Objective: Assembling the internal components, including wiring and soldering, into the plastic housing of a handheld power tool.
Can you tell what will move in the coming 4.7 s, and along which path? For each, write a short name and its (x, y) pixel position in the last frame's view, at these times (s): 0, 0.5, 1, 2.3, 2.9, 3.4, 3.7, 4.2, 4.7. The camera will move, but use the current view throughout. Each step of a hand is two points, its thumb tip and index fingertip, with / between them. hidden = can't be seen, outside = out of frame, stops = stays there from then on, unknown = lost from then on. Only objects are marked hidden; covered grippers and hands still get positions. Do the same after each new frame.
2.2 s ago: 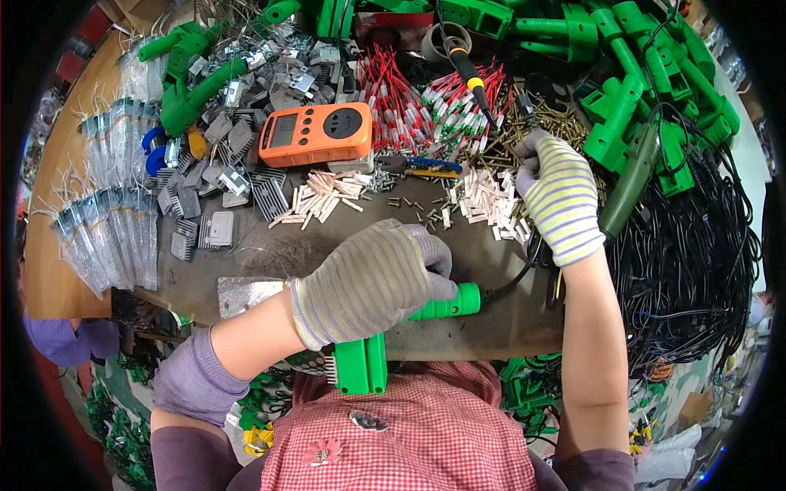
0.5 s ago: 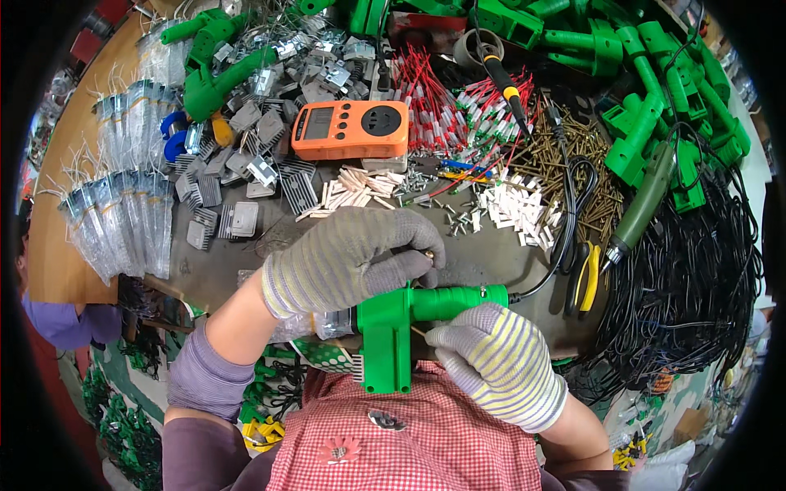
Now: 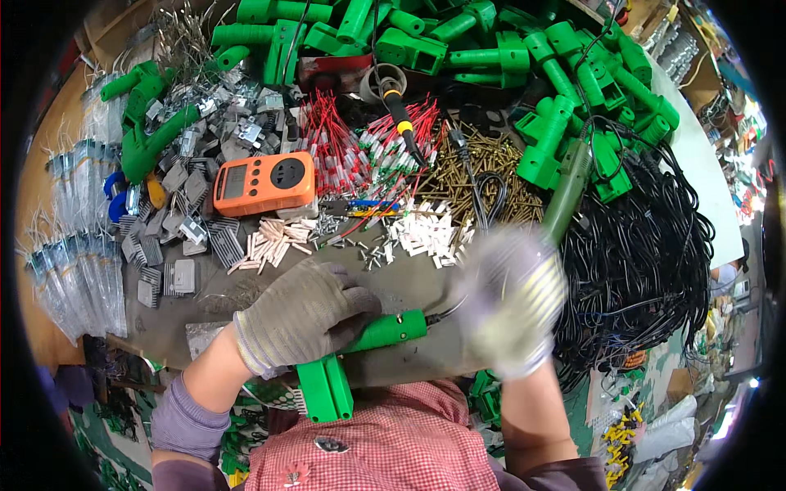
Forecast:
green corded tool with wrapped blade: (323, 362) (335, 354) (332, 356) (343, 348) (365, 297) (365, 294) (369, 297) (365, 302) (380, 352)
dark green electric screwdriver: (565, 196) (605, 202) (574, 280) (530, 325) (425, 454) (416, 470) (469, 420) (447, 424) (429, 316)
left hand: (362, 325)/(370, 310) (402, 349)/(406, 299) (401, 352)/(402, 304) (400, 338)/(385, 320) (413, 276)/(391, 264) (411, 271)/(396, 262) (408, 274)/(394, 262) (412, 279)/(399, 265) (343, 377)/(345, 309)
right hand: (468, 280)/(481, 251) (582, 213)/(605, 172) (619, 334)/(528, 196) (476, 370)/(448, 284) outside/(354, 392) (360, 477)/(350, 390) (435, 465)/(415, 360) (403, 464)/(396, 410) (387, 436)/(347, 189)

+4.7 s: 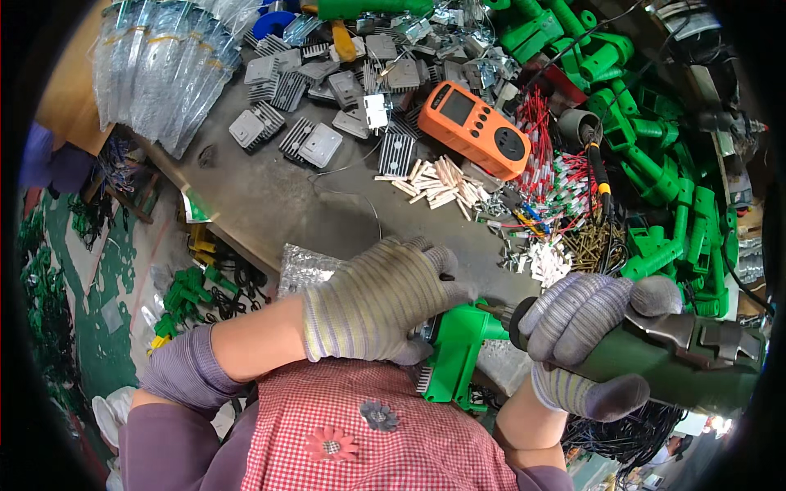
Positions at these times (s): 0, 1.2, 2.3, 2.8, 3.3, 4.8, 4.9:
green corded tool with wrapped blade: (457, 339) (456, 338) (441, 332) (446, 333) (440, 335) (433, 333) (433, 333)
dark green electric screwdriver: (645, 350) (603, 333) (572, 350) (570, 349) (564, 355) (583, 313) (583, 313)
left hand: (420, 347)/(467, 288) (409, 354)/(456, 280) (403, 349)/(417, 273) (398, 357)/(432, 274) (394, 356)/(432, 271) (392, 355)/(425, 272) (393, 355)/(425, 272)
right hand: (633, 416)/(655, 249) (545, 413)/(561, 286) (630, 353)/(613, 331) (631, 350)/(611, 338) (626, 361)/(603, 353) (623, 314)/(620, 296) (622, 313)/(619, 296)

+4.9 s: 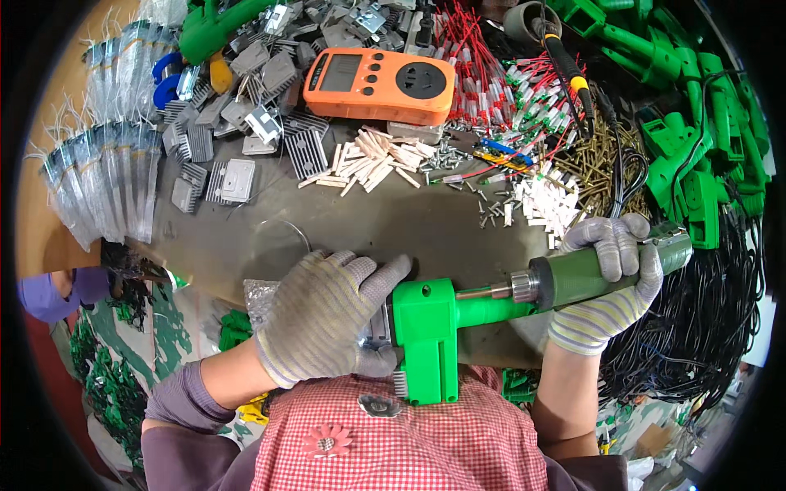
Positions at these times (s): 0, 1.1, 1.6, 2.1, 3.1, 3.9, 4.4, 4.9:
green corded tool with wrapped blade: (426, 324) (381, 293) (311, 436) (146, 417) (224, 343) (241, 328) (254, 317) (254, 317)
dark green electric screwdriver: (593, 270) (656, 260) (643, 277) stops
bubble-wrapped metal blade with white wires: hidden hidden hidden hidden hidden hidden (104, 184) (352, 269)
left hand: (390, 356)/(397, 260) (359, 342)/(363, 270) outside (334, 466)/(335, 395) (217, 348)/(220, 346) (141, 229)/(116, 216) (138, 218)/(96, 200) (438, 333)/(472, 266)
right hand: (656, 250)/(646, 227) (645, 255)/(679, 240) outside outside/(215, 446) (345, 414)/(324, 374) (332, 416)/(325, 368) (617, 96)/(622, 103) (618, 93)/(631, 92)

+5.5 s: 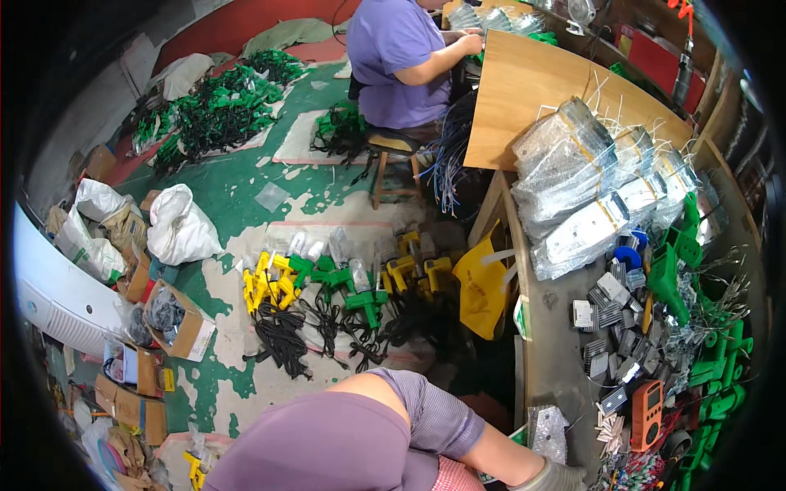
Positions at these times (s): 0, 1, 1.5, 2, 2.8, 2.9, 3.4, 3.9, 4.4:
bubble-wrapped metal blade with white wires: (548, 439) (538, 445) (537, 448) (541, 454) (539, 452) (540, 453) (537, 455) (538, 454) (544, 463)
black plastic spacer: hidden outside outside outside (537, 490) outside outside (532, 487) outside
left hand: outside (511, 489)/(571, 475) outside/(567, 483) outside/(574, 486) (504, 485)/(586, 470) (506, 487)/(590, 470) outside/(583, 474) outside/(576, 482) outside/(581, 473)
right hand: outside outside/(551, 490) outside outside outside outside outside/(546, 490) outside unknown

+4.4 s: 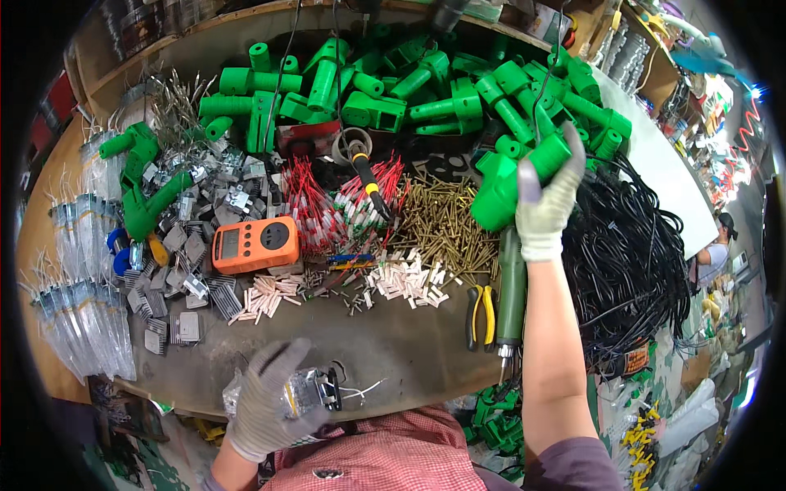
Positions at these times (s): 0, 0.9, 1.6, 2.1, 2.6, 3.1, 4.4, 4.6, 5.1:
black plastic spacer: (333, 388) (331, 388) (331, 388) (331, 388) (331, 388) (331, 388) (324, 395) (320, 393) (310, 388)
green plastic housing half with handle: (516, 184) (268, 317) (288, 331) (324, 342) (307, 330) (309, 333) (352, 375) stops
green plastic housing half with handle: (494, 162) (456, 182) (460, 196) stops
brass screws: hidden hidden hidden (392, 308) (380, 308) (325, 333) hidden hidden hidden
left hand: (329, 415)/(303, 345) (299, 378)/(275, 332) (293, 383)/(273, 347) (309, 376)/(296, 345) (309, 369)/(283, 331) (310, 374)/(275, 326) (346, 417)/(321, 337) (346, 417)/(318, 335) (340, 421)/(326, 324)
right hand: (516, 161)/(564, 123) (467, 218)/(456, 164) (448, 256)/(445, 248) (376, 322)/(377, 303) (365, 322)/(367, 304) (324, 350)/(336, 333) (403, 386)/(382, 371) (397, 378)/(373, 366) (485, 297)/(508, 259)

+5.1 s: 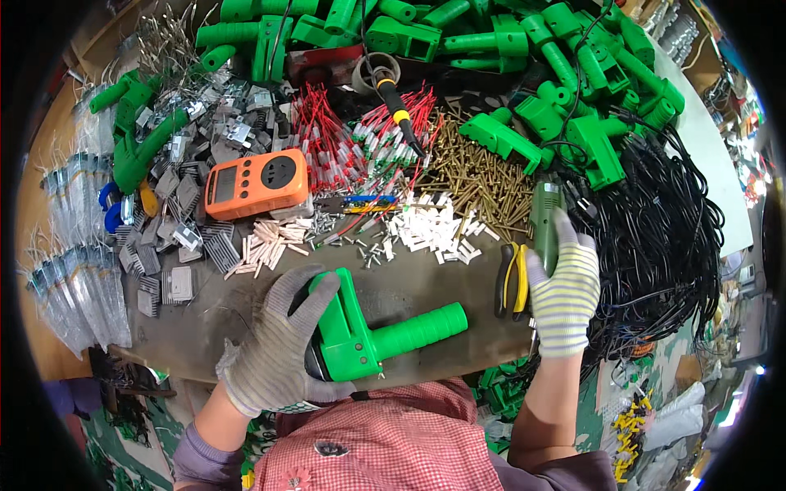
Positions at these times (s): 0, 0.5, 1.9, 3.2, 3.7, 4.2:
dark green electric screwdriver: (547, 239) (541, 246) (497, 287) (489, 274) (508, 312) (503, 315)
black plastic spacer: (314, 358) (320, 359) (323, 366) (343, 363) (329, 364) (339, 361)
left hand: (347, 391)/(335, 280) (351, 389)/(341, 279) (347, 382)/(346, 283) (347, 384)/(318, 339) stops
right hand: (519, 257)/(549, 216) (572, 248)/(599, 210) (574, 249)/(533, 237) (542, 233)/(523, 216) (575, 272)/(548, 262) (568, 275)/(546, 279)

